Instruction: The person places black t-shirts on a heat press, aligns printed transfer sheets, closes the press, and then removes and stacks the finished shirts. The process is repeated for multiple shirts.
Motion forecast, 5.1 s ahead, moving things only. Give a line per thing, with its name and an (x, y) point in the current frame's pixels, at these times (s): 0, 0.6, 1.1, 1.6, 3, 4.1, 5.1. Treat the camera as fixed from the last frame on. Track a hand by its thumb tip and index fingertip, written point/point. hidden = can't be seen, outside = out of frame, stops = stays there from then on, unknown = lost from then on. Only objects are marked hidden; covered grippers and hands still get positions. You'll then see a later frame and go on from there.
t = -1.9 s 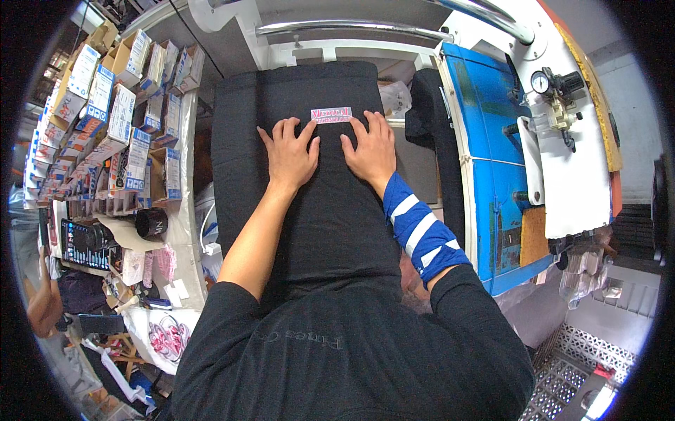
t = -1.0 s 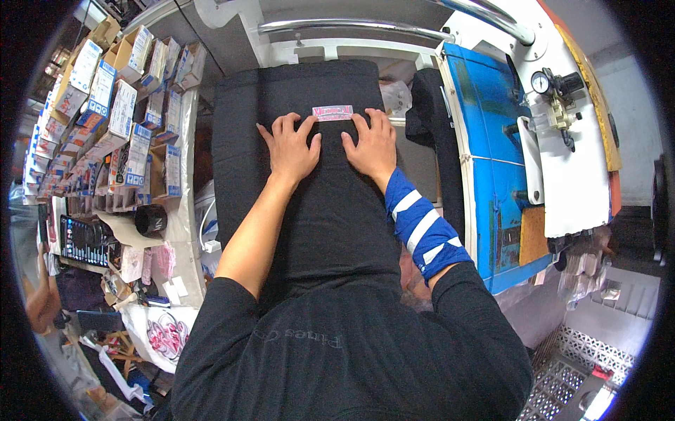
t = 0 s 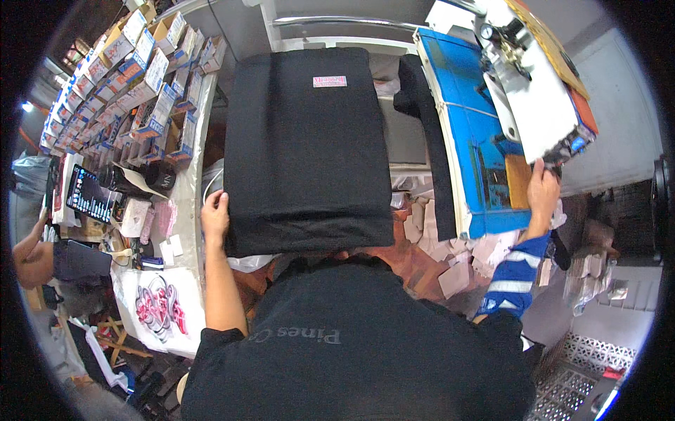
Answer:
blue and white heat press head: (500, 118) (446, 119) (365, 135) (325, 81) stops
black printed t-shirt: (427, 121) (427, 121) (427, 121) (470, 141) outside (450, 418) outside
left hand: (221, 194)/(219, 191) (224, 190)/(222, 186) (243, 261)/(241, 258) (369, 277)/(366, 274) outside (498, 383)/(501, 383) (386, 413)/outside
right hand: (538, 159)/(539, 173) (470, 157)/(483, 152) (349, 167)/(407, 104) (449, 196)/(458, 199) unknown

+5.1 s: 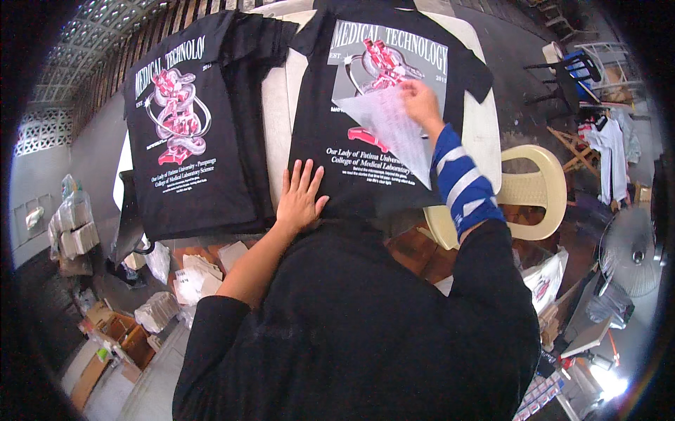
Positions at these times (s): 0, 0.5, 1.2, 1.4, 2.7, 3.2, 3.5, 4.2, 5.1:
black printed t-shirt: (378, 116) (378, 116) (378, 116) (369, 111) (422, 142) (450, 214) (476, 279) (327, 380) (304, 412)
large translucent transfer film: (388, 111) (413, 71) (582, 206) (471, 306) (449, 323) (451, 332) (447, 347) stops
right hand: (402, 91)/(402, 85) (468, 33)/(468, 28) (555, 295)/(558, 297) (432, 354)/(435, 352) (442, 316)/(447, 319) (451, 328)/(452, 329) (476, 308)/(463, 294) (311, 410)/(323, 416) outside

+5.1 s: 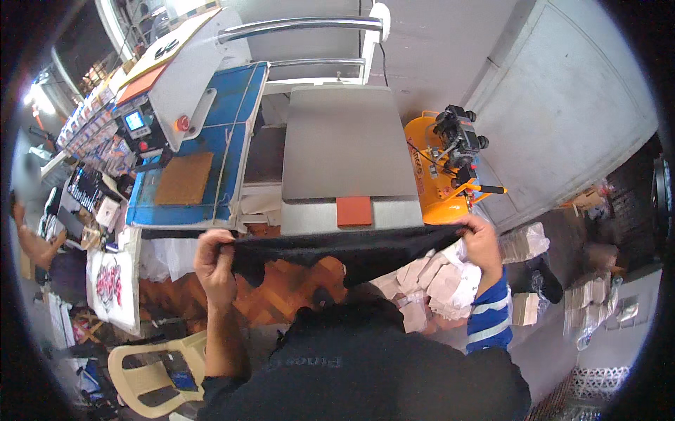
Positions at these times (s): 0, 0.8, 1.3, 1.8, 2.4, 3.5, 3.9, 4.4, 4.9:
blue and white heat press head: (185, 132) (185, 132) (185, 132) (185, 132) (196, 123) (361, 106) (394, 95) (397, 120) (267, 101)
black printed t-shirt: (337, 256) (343, 171) (340, 155) stops
small pink transfer label: hidden (368, 127) (359, 103) hidden hidden hidden hidden hidden hidden
left hand: (228, 243)/(226, 236) (283, 85)/(283, 88) (304, 144)/(305, 134) (189, 162)/(187, 152) (178, 155)/(160, 156) (190, 268)/(194, 271) (206, 259)/(200, 260) (164, 228)/(172, 237) (169, 128)/(174, 129)
right hand: (461, 229)/(455, 221) (400, 97)/(406, 98) (355, 112)/(348, 106) (442, 127)/(439, 131) (428, 206)/(433, 214) (419, 93)/(448, 96) (469, 103)/(488, 103) (481, 123)/(493, 118) (255, 146)/(260, 143)

